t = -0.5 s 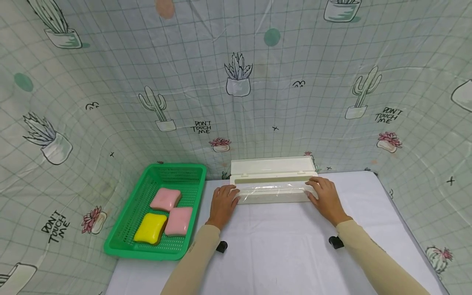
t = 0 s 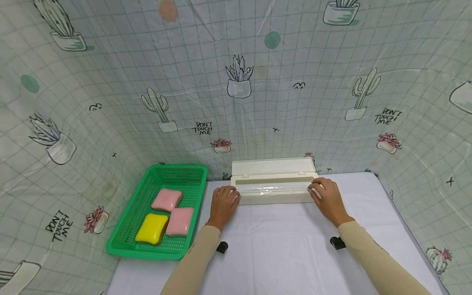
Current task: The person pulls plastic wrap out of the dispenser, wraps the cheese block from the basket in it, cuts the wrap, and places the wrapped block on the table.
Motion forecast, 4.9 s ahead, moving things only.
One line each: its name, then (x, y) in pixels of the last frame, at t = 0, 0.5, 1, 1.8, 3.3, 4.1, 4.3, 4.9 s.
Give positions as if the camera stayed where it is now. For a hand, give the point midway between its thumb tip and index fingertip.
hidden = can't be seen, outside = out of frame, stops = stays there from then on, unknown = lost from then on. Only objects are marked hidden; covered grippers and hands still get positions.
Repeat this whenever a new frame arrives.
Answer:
clear plastic wrap: (275, 191) (275, 191) (276, 191) (276, 190) (276, 180) (275, 174) (275, 173) (275, 169)
left hand: (241, 194) (242, 197) (241, 193) (242, 192) (236, 174) (233, 164) (233, 161) (231, 153)
right hand: (310, 189) (313, 189) (313, 189) (313, 188) (317, 171) (319, 159) (319, 156) (321, 149)

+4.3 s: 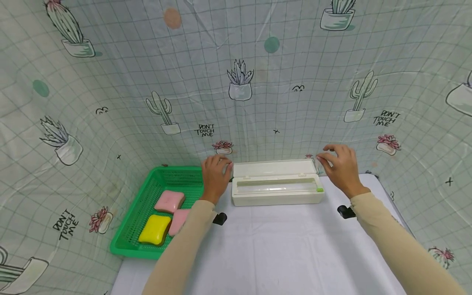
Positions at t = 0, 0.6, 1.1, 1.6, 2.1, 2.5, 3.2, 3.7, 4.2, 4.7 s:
clear plastic wrap: (276, 174) (276, 169) (276, 167) (276, 164) (276, 161) (275, 158) (275, 154) (276, 151) (277, 149) (278, 159)
left hand: (234, 162) (233, 154) (232, 149) (230, 144) (229, 138) (228, 134) (225, 125) (225, 117) (224, 114) (223, 138)
right hand: (319, 157) (320, 150) (321, 144) (322, 138) (323, 131) (324, 126) (326, 116) (328, 109) (332, 107) (339, 130)

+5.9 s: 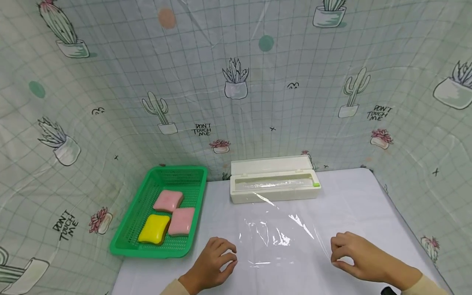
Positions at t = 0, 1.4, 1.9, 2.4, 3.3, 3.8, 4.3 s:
clear plastic wrap: (282, 229) (283, 245) stops
left hand: (239, 259) outside outside outside (222, 242) (196, 211) (189, 206)
right hand: (331, 263) outside outside stops

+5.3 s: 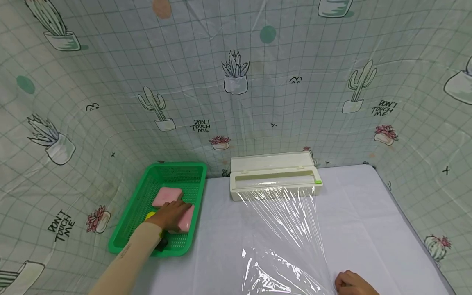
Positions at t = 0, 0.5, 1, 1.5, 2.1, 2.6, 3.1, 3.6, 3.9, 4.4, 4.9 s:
pink cheese block: (183, 219) (183, 218) (182, 218) (179, 214) (177, 207) (184, 203) (204, 200) (226, 214) (238, 223) (257, 237) (275, 248)
left hand: (190, 216) (192, 217) (188, 213) (183, 208) (179, 202) (186, 198) (206, 196) (228, 209) (240, 218) (259, 231) (276, 241)

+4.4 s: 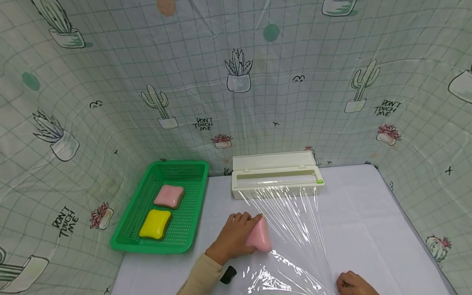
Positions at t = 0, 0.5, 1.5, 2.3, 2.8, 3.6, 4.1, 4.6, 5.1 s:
pink cheese block: (258, 235) (277, 247) (286, 253) stops
clear plastic wrap: (285, 241) (288, 238) (286, 229) (284, 231) (284, 231) (283, 229) stops
left hand: (260, 229) (278, 240) (289, 247) (262, 266) (250, 283) (248, 267) (246, 258) (247, 260) (267, 261)
right hand: outside outside outside outside outside (333, 275) (328, 253) (325, 252) (306, 256)

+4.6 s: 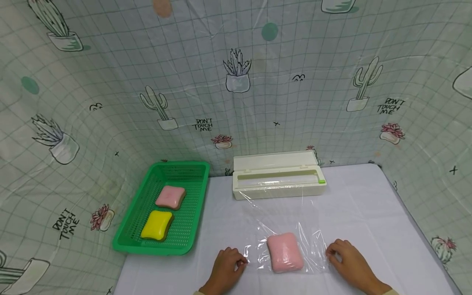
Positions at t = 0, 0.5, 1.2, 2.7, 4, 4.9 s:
pink cheese block: (285, 252) (285, 252) (284, 250) (284, 247) (284, 236) (281, 225)
clear plastic wrap: (283, 228) (283, 227) (283, 226) (282, 223) (280, 215) (280, 209)
left hand: (248, 261) (268, 262) (284, 266) (280, 256) (278, 234) (276, 218)
right hand: (327, 253) (307, 257) (296, 263) (294, 252) (291, 233) (288, 216)

